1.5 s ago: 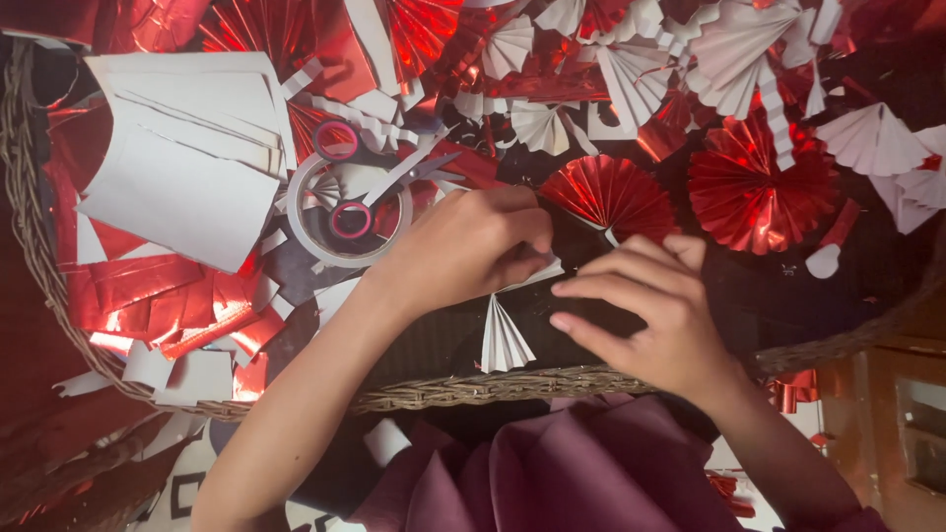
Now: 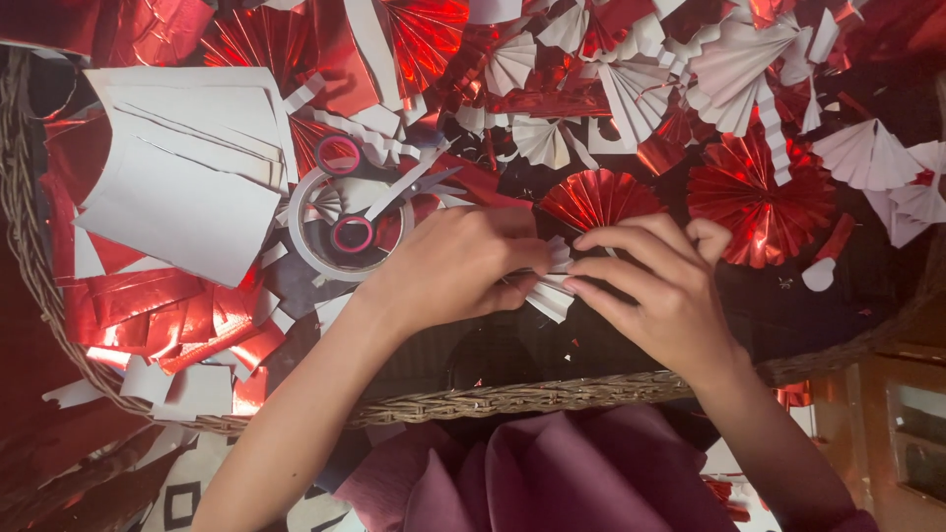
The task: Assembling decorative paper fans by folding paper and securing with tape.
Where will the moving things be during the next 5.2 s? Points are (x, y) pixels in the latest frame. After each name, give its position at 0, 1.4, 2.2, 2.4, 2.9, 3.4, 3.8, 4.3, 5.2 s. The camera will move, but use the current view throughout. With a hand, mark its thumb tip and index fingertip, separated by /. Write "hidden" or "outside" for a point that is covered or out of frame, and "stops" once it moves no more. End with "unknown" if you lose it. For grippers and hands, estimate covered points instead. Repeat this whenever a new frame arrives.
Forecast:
small white pleated paper fan: (548, 299) (540, 300) (523, 301) (553, 270) (565, 251) (570, 250) (570, 249) (567, 243) (564, 251)
small white pleated paper fan: (554, 256) (547, 248) (553, 224) (553, 224) (575, 209) (581, 207) (580, 207) (575, 206) (573, 212)
left hand: (528, 282)/(535, 273) (529, 274)/(524, 265) (516, 328)/(533, 256) (526, 273)/(537, 245) (545, 243)/(555, 230) (548, 243)/(557, 231) (551, 242)/(561, 233) (573, 247)/(567, 227) (547, 204)/(508, 216)
right hand: (573, 274)/(574, 274) (573, 268)/(578, 253) (546, 300)/(541, 298) (582, 257)/(584, 256) (597, 244)/(602, 224) (608, 235)/(623, 212) (604, 218)/(607, 216) (591, 222)/(598, 220) (596, 227)/(602, 226)

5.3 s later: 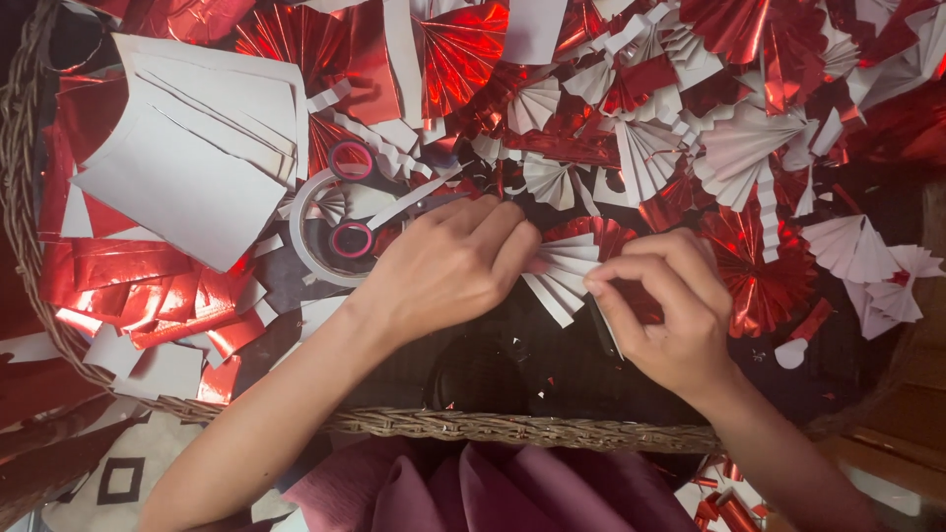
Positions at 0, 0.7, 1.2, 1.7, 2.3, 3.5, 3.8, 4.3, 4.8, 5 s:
small white pleated paper fan: (559, 293) (540, 325) (535, 342) stops
small white pleated paper fan: (571, 254) (541, 273) (536, 260) stops
pink-handled scissors: (380, 205) (380, 205) (380, 205) (386, 189) (248, 138) (442, 209) (436, 228) (447, 240) (469, 250) (466, 273)
roll of clear tape: (349, 228) (349, 228) (349, 228) (349, 228) (349, 228) (532, 225) (536, 240) (537, 251) (547, 261) (551, 232)
left hand: (549, 248)/(509, 251) (537, 309)/(522, 297) (535, 308)/(522, 296) (402, 235)/(399, 187) (283, 167)/(158, 65) (492, 269)/(479, 224) (492, 272)/(486, 229) (485, 283)/(486, 226) (498, 302)/(498, 248) (512, 297)/(505, 269)
right hand: (594, 275)/(600, 275) (570, 305)/(573, 305) (597, 291)/(599, 285) (599, 275)/(599, 285) (480, 290)/(474, 281) (573, 244)/(586, 248) (590, 245)/(605, 268) (575, 269)/(571, 283) (576, 284)/(581, 291) (606, 267)/(605, 249)

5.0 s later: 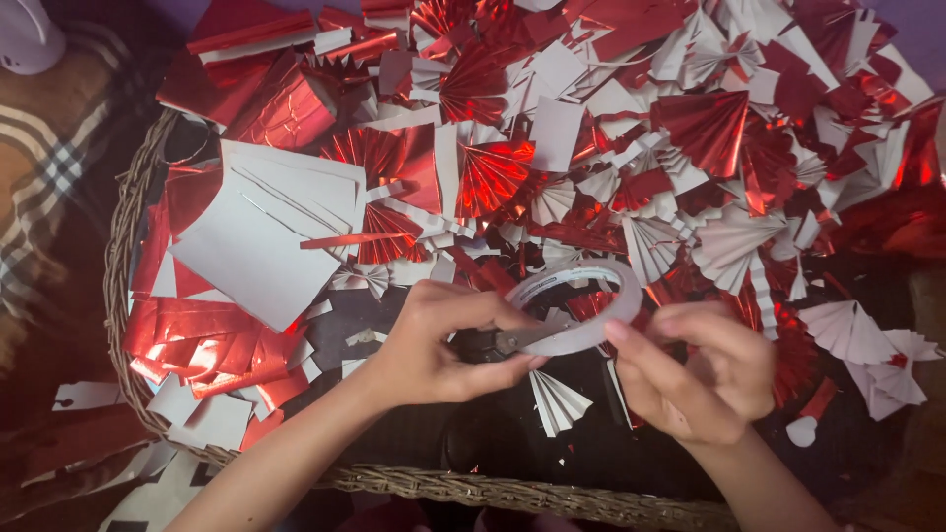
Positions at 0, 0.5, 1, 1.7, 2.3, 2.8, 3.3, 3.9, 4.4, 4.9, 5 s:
pink-handled scissors: (503, 341) (496, 316) (513, 356) (513, 358) (511, 352) (513, 352) (513, 358) (515, 357) (488, 313) (478, 309) (471, 303)
roll of clear tape: (572, 307) (582, 322) (566, 371) (569, 380) (560, 371) (561, 374) (573, 384) (575, 382) (547, 342) (547, 341) (549, 333)
left hand: (543, 364)/(537, 340) (529, 322)/(525, 326) (554, 392)/(542, 376) (548, 393)/(548, 372) (545, 390)/(542, 369) (549, 390)/(543, 372) (554, 398)/(547, 378) (555, 400)/(548, 377) (526, 338)/(491, 332) (521, 325)/(498, 323) (513, 325)/(489, 323)
right hand: (623, 341)/(622, 326) (632, 332)/(630, 301) (601, 403)/(629, 392) (607, 400)/(628, 390) (606, 397)/(619, 389) (599, 396)/(618, 389) (591, 403)/(624, 391) (597, 399)/(628, 389) (606, 364)/(600, 371) (601, 356)/(581, 369) (646, 361)/(619, 358)

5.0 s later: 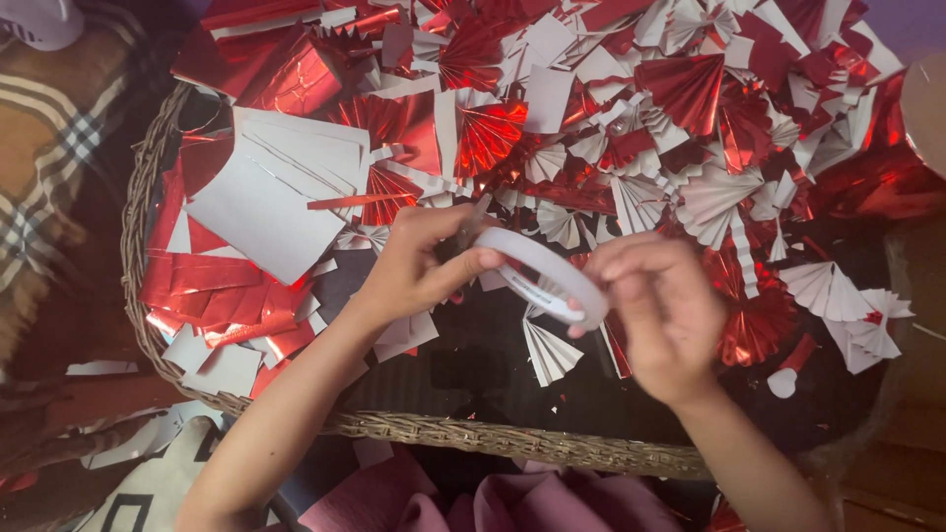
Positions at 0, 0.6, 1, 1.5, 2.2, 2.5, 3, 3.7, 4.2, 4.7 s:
pink-handled scissors: (467, 232) (469, 239) (474, 260) (479, 263) (486, 253) (489, 250) (473, 240) (446, 259) (420, 210) (473, 219)
roll of clear tape: (541, 278) (506, 295) (501, 312) (505, 310) (507, 323) (507, 320) (500, 304) (479, 259) (480, 289) (484, 296)
left hand: (506, 256)/(484, 260) (489, 251)/(487, 228) (475, 269)/(476, 246) (476, 276)/(483, 251) (501, 272)/(506, 247) (502, 270)/(506, 246) (503, 251)/(443, 262) (490, 262)/(445, 277) (488, 244)/(480, 222) (497, 236)/(468, 250)
right hand: (625, 277)/(602, 280) (525, 352)/(536, 288) (537, 332)/(541, 325) (563, 312)/(561, 331) (548, 321)/(538, 289) (541, 308)/(541, 307) (551, 278)/(547, 292) (523, 163)/(526, 199) (531, 202)/(530, 219) (511, 248)/(530, 208)

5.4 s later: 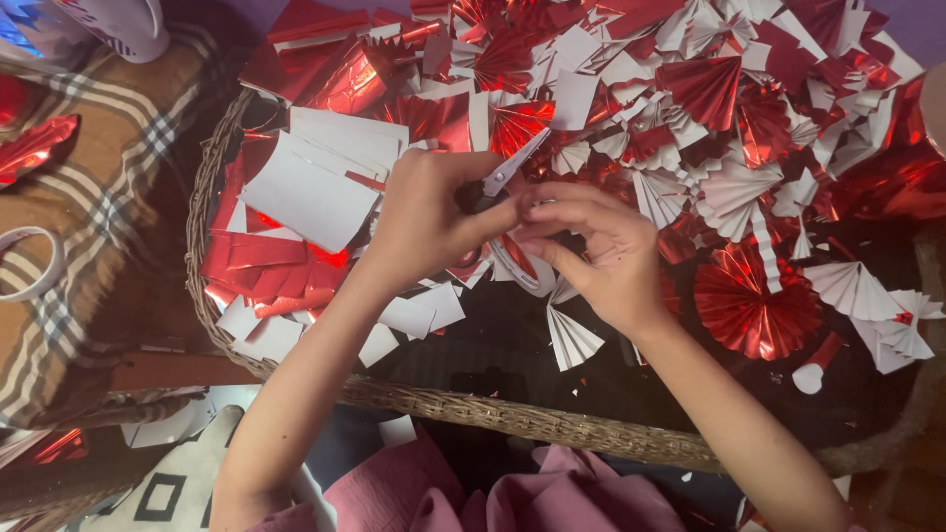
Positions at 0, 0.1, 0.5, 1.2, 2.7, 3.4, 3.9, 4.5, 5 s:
pink-handled scissors: (495, 182) (494, 181) (462, 152) (430, 227) (409, 252) (379, 298) (391, 282) stops
roll of clear tape: (519, 254) (520, 254) (521, 249) (517, 252) (508, 259) (494, 257) (496, 262) (448, 304) (448, 304)
left hand: (520, 200)/(491, 212) (516, 199)/(495, 211) (490, 191)/(487, 180) (417, 281)/(435, 210) (391, 295)/(396, 240) (462, 227)/(453, 225) (500, 215)/(494, 201) (470, 250)/(448, 231) (575, 305)/(580, 288)
right hand: (519, 248)/(526, 215) (521, 248)/(532, 207) (530, 241)/(533, 198) (531, 241)/(537, 197) (517, 253)/(521, 196) (493, 264)/(509, 182) (483, 272)/(501, 190) (574, 266)/(561, 244) (586, 336)/(594, 289)

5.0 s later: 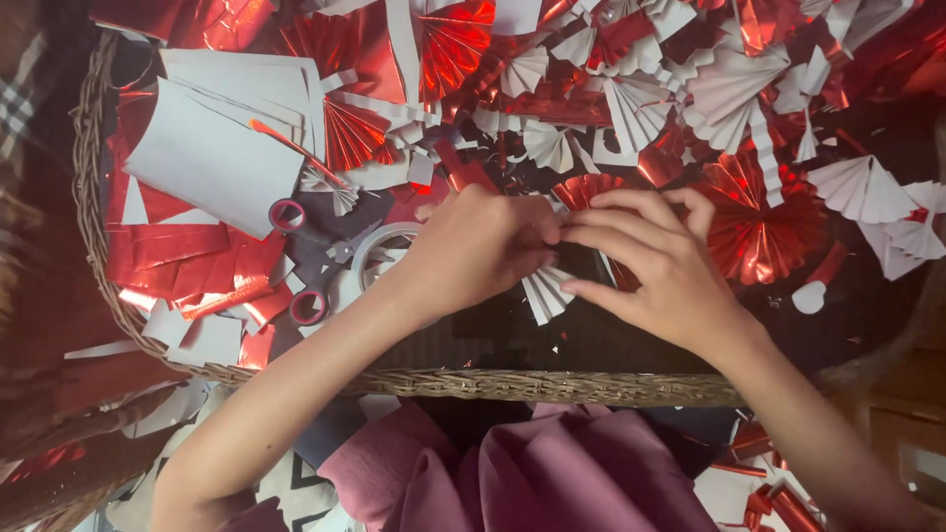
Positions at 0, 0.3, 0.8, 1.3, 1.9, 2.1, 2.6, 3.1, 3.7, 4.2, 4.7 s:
small white pleated paper fan: (547, 294) (547, 279) (541, 269) (540, 256) (530, 285) (529, 284) (564, 256) (571, 253) (569, 259) (571, 260) (578, 250)
small white pleated paper fan: (553, 210) (553, 210) (533, 202) (543, 201) (542, 195) (542, 185) (532, 153) (532, 153) hidden hidden hidden
left hand: (546, 257)/(549, 237) (537, 248)/(547, 222) (520, 235)/(528, 205) (514, 235)/(529, 206) (525, 234)/(539, 214) (525, 231)/(541, 219) (544, 226)/(543, 227) (572, 229)/(580, 219) (573, 226)/(575, 197) (564, 230)/(574, 198) (571, 225)/(575, 182)
right hand: (562, 290)/(566, 236) (560, 272)/(568, 238) (549, 245)/(554, 212) (550, 223)/(562, 225) (555, 261)/(566, 246) (549, 289)/(562, 271) (582, 237)/(579, 233) (591, 236)/(579, 215) (591, 235)/(584, 204) (589, 236)/(585, 206) (595, 229)/(614, 198)

